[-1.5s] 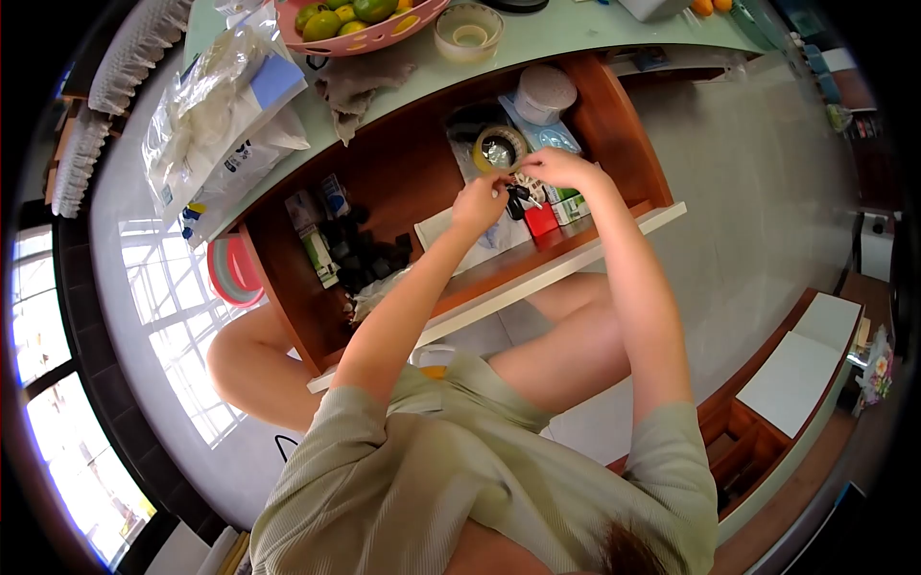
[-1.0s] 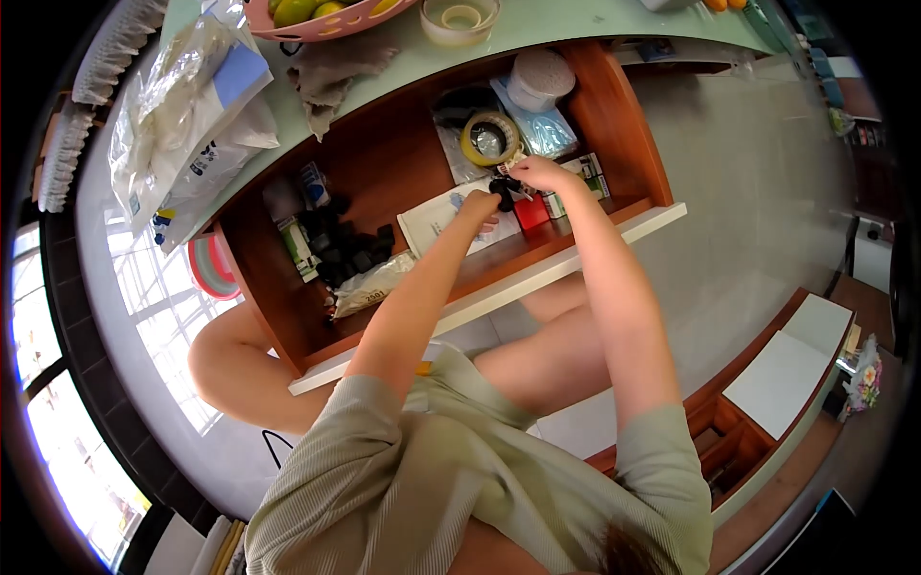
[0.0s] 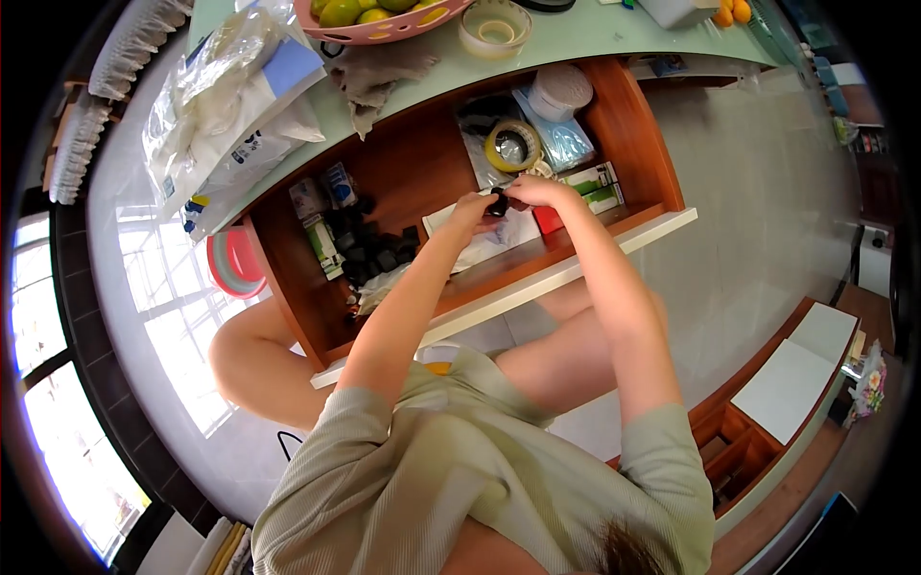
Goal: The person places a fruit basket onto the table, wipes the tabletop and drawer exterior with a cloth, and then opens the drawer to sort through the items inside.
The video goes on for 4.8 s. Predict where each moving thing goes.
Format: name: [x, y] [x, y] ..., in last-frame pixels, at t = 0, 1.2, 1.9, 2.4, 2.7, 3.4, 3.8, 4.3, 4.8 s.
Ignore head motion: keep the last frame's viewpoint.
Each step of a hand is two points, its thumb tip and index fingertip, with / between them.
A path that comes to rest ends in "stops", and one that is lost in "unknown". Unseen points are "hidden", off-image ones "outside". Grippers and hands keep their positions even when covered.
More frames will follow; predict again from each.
black key fob with keys: [497, 203] [482, 37] [499, 25] [515, 28] stops
small red box: [547, 220] [547, 220] [547, 220] [547, 220] [547, 220] [551, 220] [551, 225] [553, 222] [520, 165]
left hand: [496, 195]/[496, 199] [492, 48]/[483, 43] [492, 65]/[478, 25] [511, 131]/[496, 93] [527, 188]/[519, 161] [533, 217]/[536, 219] [553, 221]/[552, 214] [547, 215]/[541, 214] [507, 157]/[509, 162]
right hand: [502, 194]/[508, 205] [521, 44]/[514, 37] [527, 40]/[516, 16] [551, 77]/[533, 75] [545, 174]/[547, 175] [549, 204]/[547, 202] [545, 214]/[547, 214] [552, 203]/[543, 203] [527, 167]/[520, 150]

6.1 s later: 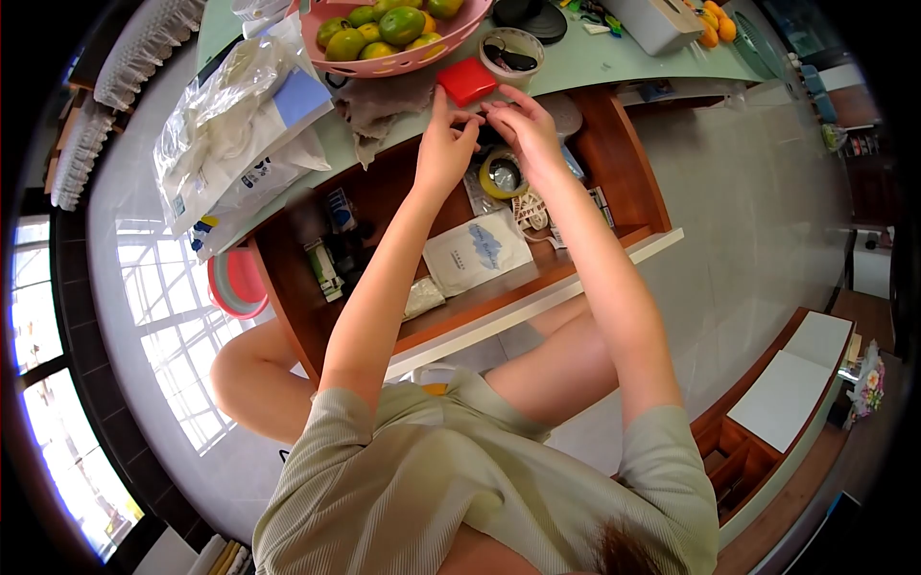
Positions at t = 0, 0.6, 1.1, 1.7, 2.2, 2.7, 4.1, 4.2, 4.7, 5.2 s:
yellow tape roll: [504, 174] [505, 174] [507, 173] [499, 172] [577, 134] [593, 87] [577, 57] stops
left hand: [471, 123]/[440, 88] [482, 201]/[489, 180] [483, 194]/[475, 173] [489, 192]/[469, 162] [556, 177]/[538, 129] [582, 123]/[550, 79] [516, 195]/[529, 181] [507, 205]/[518, 194] [519, 220]/[517, 208] [519, 219]/[523, 212]
right hand: [495, 109]/[500, 88] [516, 191]/[515, 171] [525, 186]/[539, 160] [508, 192]/[528, 177] [601, 143]/[612, 137] [619, 95]/[631, 86] [583, 152]/[579, 149] [567, 183]/[566, 179] [543, 208]/[543, 194] [531, 210]/[537, 201]

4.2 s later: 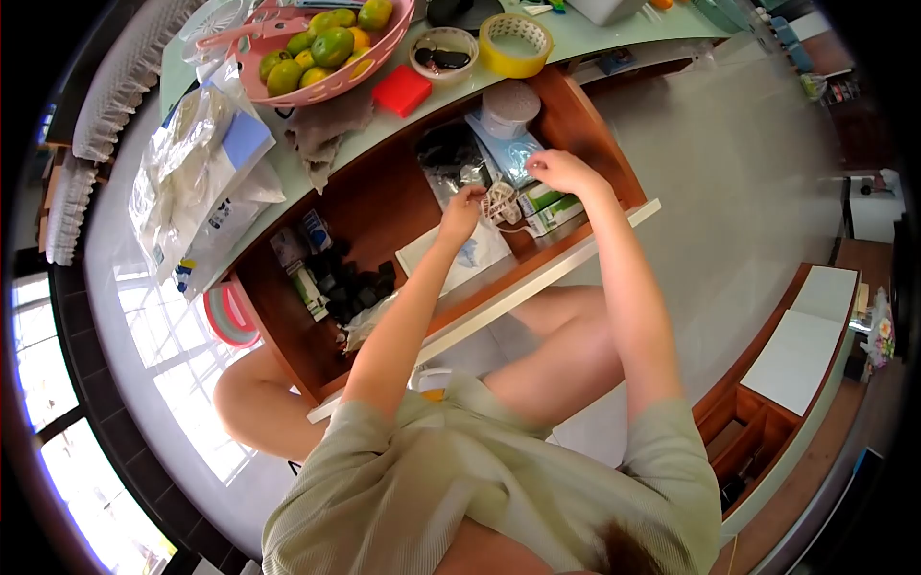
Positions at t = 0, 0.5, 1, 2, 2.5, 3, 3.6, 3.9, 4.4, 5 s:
patterned cream ribbon: [501, 203] [501, 202] [495, 202] [462, 214] [463, 167] [462, 173] [515, 48] [521, 29] [517, 31] [515, 37]
left hand: [473, 203]/[484, 190] [489, 215]/[487, 204] [490, 214]/[494, 207] [444, 209]/[452, 207] [454, 202]/[456, 203] [454, 163]/[447, 159] [502, 37]/[486, 43] [514, 32]/[506, 26] [524, 55]/[524, 47] [489, 161]/[499, 144]
right hand: [530, 172]/[530, 167] [512, 200]/[511, 186] [501, 203]/[507, 193] [467, 222]/[466, 210] [469, 178]/[480, 163] [469, 185]/[466, 164] [537, 56]/[549, 31] [538, 68]/[529, 27] [533, 72]/[535, 47] [549, 107]/[540, 100]

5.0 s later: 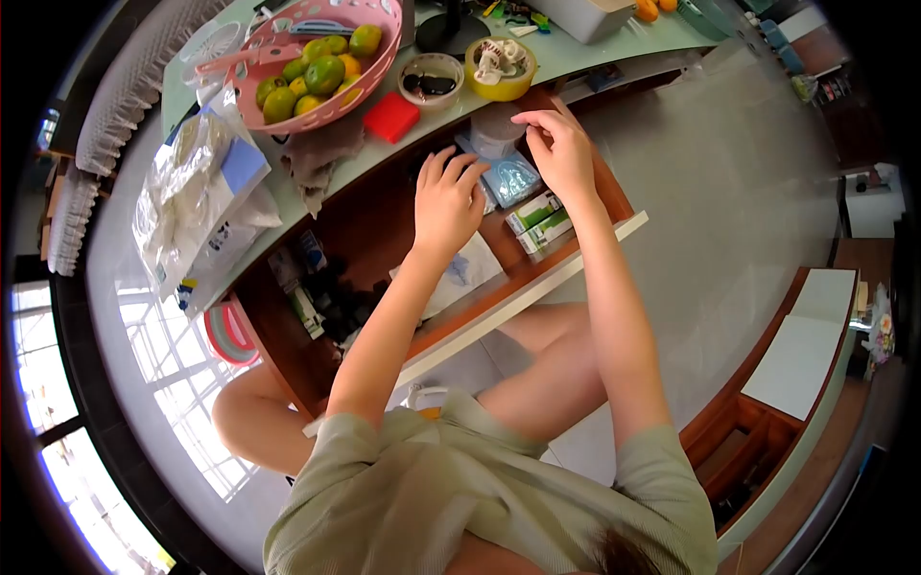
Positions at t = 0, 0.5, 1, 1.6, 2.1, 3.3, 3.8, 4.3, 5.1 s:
black face mask in clear wrapper: [449, 165] [449, 165] [436, 182] [446, 181] [446, 218] [468, 86] [485, 63] stops
left hand: [474, 184]/[484, 167] [439, 238]/[435, 221] [440, 220]/[428, 209] [451, 204]/[441, 195] [439, 246]/[434, 228] [414, 133]/[401, 105] [458, 105]/[427, 77] [426, 123]/[417, 92] [427, 231]/[424, 221]
right hand: [531, 129]/[522, 122] [472, 215]/[472, 203] [472, 211]/[485, 195] [473, 208]/[485, 194] [470, 193]/[473, 200] [507, 115]/[508, 99] [496, 86]/[506, 79] [512, 89]/[505, 95] [466, 190]/[478, 190]

